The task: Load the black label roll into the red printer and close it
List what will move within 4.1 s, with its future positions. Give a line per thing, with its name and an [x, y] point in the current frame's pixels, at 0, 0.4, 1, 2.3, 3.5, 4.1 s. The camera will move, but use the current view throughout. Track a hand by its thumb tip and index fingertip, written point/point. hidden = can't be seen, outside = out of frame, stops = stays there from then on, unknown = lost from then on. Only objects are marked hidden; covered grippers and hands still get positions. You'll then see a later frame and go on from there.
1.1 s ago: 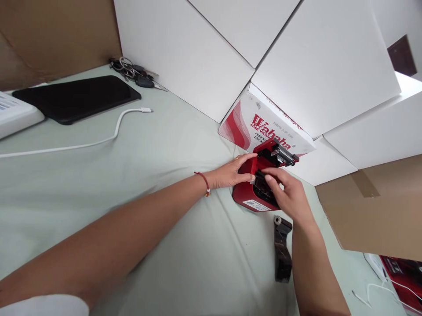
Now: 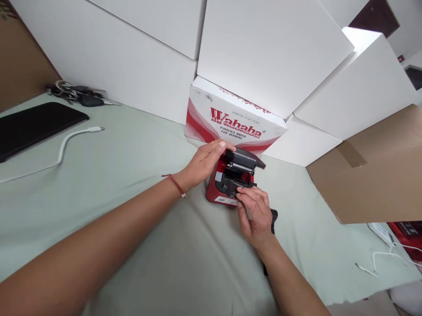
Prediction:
black label roll: [273, 218] [273, 218] [273, 218] [273, 218] [291, 213] [245, 172]
black label roll: [236, 183] [235, 185] [234, 186] [266, 182] [244, 216] [244, 216]
left hand: [226, 141]/[237, 151] [219, 164]/[232, 170] [223, 176]/[223, 144] [221, 176]/[228, 152] stops
right hand: [242, 204]/[234, 196] [240, 203]/[235, 196] [240, 204]/[235, 196] [274, 183]/[274, 177] [283, 215]/[277, 205] [240, 169]/[232, 163]

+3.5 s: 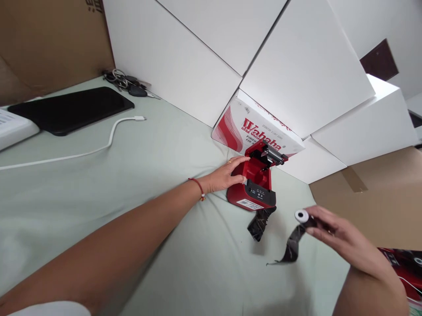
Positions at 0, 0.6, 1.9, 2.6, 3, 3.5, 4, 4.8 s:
black label roll: [301, 225] [259, 180] [259, 188] [256, 192] [257, 187] [257, 182] [258, 182] [277, 224]
left hand: [246, 180]/[252, 160] [246, 180]/[253, 160] [263, 152]/[266, 158] [248, 180]/[258, 177] [243, 181]/[248, 152] [244, 181]/[249, 156] stops
right hand: [301, 225]/[292, 215] [260, 177]/[251, 170] [259, 210]/[260, 196] [260, 210]/[259, 197] [257, 212]/[259, 197] [266, 181]/[260, 183] [257, 180]/[256, 176] [271, 207]/[268, 201]

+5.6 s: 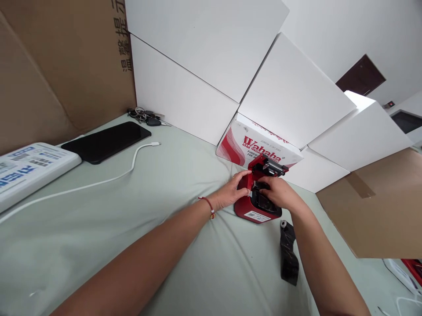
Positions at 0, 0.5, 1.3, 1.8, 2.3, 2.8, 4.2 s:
black label roll: [264, 192] [262, 190] [266, 188] [268, 200] [267, 201] [277, 246] [277, 246]
left hand: [249, 192]/[253, 172] [249, 192]/[252, 170] [262, 152]/[266, 155] [256, 182]/[263, 189] [252, 193]/[254, 166] [251, 194]/[251, 168] [252, 191]/[253, 170]
right hand: [263, 191]/[255, 183] [265, 190]/[259, 187] [265, 219]/[264, 204] [265, 220]/[263, 206] [265, 221]/[264, 205] [275, 195]/[268, 197] [289, 231]/[284, 221]

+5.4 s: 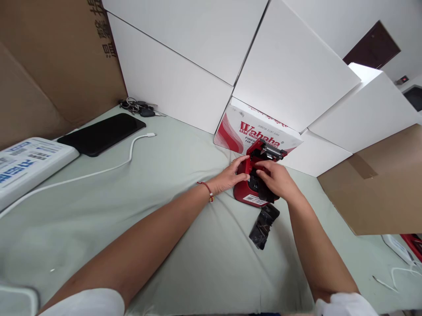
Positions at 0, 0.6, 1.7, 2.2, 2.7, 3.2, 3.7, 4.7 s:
black label roll: [262, 177] [258, 178] [261, 189] [259, 189] [262, 182] [261, 175] [299, 184] [287, 227]
black label roll: [266, 220] [266, 220] [266, 220] [266, 220] [266, 220] [266, 220] [266, 220] [286, 209]
left hand: [249, 177]/[251, 156] [250, 176]/[248, 153] [253, 174]/[258, 176] [248, 178]/[247, 150] [239, 168]/[234, 166] [224, 173]/[220, 171] [228, 163]/[226, 173] [225, 166]/[229, 158]
right hand: [259, 172]/[253, 167] [262, 204]/[262, 188] [262, 206]/[264, 188] [261, 206]/[262, 188] [266, 176]/[261, 174] [258, 177]/[255, 173] [300, 182]/[299, 179] [285, 204]/[277, 199]

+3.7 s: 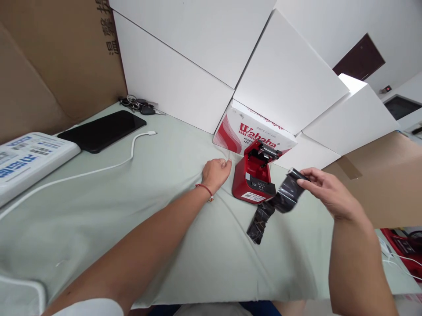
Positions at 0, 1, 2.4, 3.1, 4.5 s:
black label roll: [293, 183] [281, 222] stops
black label roll: [262, 217] [282, 204] [258, 172] [258, 174] [258, 191]
left hand: [227, 162]/[225, 172] [224, 165]/[227, 157] [222, 172]/[227, 173] [241, 148]/[242, 147] [255, 167]/[245, 147]
right hand: [294, 180]/[293, 178] [280, 201]/[273, 196] [260, 202]/[260, 185] [261, 206]/[265, 188] [261, 211]/[263, 193]

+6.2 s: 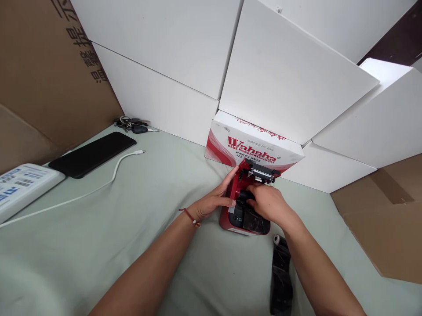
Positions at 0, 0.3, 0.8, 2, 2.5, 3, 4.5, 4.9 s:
black label roll: [282, 252] [282, 252] [285, 252] [250, 196] [250, 196] [248, 199] [249, 210] [246, 202]
black label roll: [249, 201] [294, 202] [261, 247] stops
left hand: [236, 205]/[240, 166] [237, 204]/[240, 166] [237, 203]/[240, 167] [237, 202]/[241, 167] [237, 201]/[240, 167] [237, 202]/[241, 167] [238, 211]/[246, 174] [237, 209]/[240, 168]
right hand: [251, 201]/[247, 196] [295, 207]/[288, 195] [285, 233]/[281, 226] [251, 193]/[245, 183] [252, 196]/[247, 187] [254, 190]/[249, 186] [261, 215]/[258, 202] [254, 228]/[246, 223]

